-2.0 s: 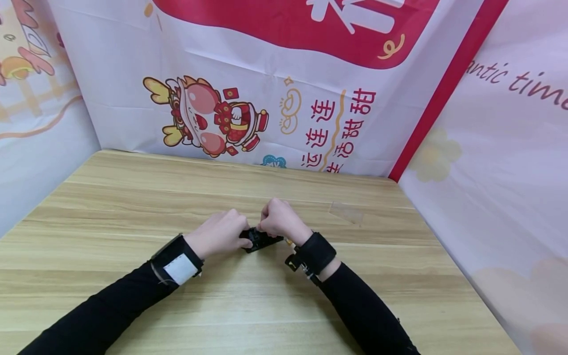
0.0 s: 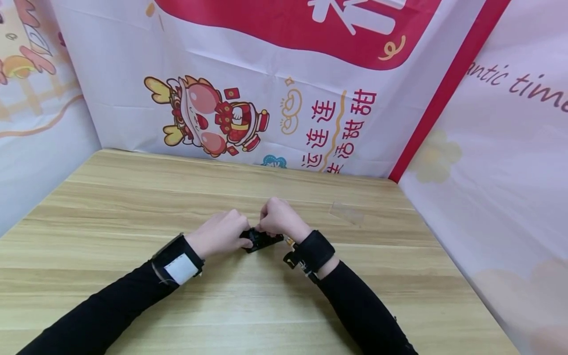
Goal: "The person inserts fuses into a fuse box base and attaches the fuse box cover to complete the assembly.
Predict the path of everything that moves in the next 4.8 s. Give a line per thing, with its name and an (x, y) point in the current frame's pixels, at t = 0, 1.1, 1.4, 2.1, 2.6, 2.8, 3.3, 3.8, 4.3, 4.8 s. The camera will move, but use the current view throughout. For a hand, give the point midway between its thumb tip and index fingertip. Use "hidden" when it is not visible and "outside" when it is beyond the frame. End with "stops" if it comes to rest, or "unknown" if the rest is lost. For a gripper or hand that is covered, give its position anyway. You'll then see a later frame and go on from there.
right hand: (257, 229) (257, 227) (257, 229) (261, 226) (263, 225) (262, 225) (262, 226) (262, 227) (262, 218) (264, 212)

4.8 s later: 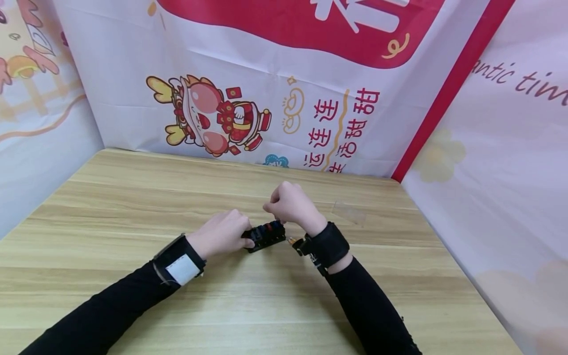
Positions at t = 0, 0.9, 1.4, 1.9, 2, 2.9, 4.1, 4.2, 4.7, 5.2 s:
right hand: (266, 212) (284, 214) (299, 217) (311, 219) (311, 220) (316, 229) (314, 233) stops

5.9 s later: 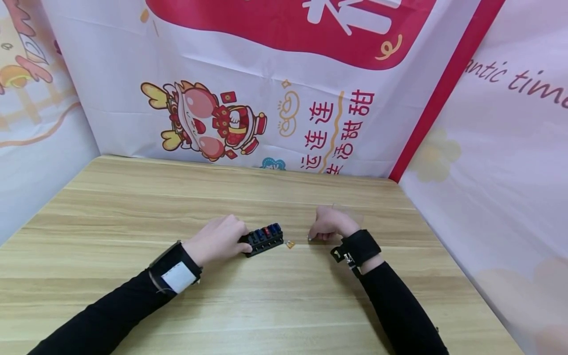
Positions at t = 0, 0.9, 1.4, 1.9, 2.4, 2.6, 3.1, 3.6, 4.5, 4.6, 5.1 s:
small blue blade fuse: (310, 240) (306, 232) (301, 226) (295, 223) (292, 222) (289, 221) (286, 223) (285, 224) (262, 232) (261, 231) (256, 234)
right hand: (311, 237) (305, 230) (302, 225) (293, 223) (290, 222) (288, 222) (285, 224) (284, 225) (263, 230) (261, 230) (256, 231)

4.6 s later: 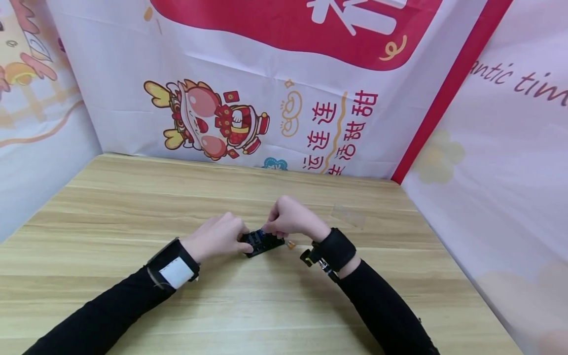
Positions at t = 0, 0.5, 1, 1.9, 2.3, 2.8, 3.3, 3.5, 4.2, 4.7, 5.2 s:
small blue blade fuse: (263, 232) (258, 234) (253, 235) stops

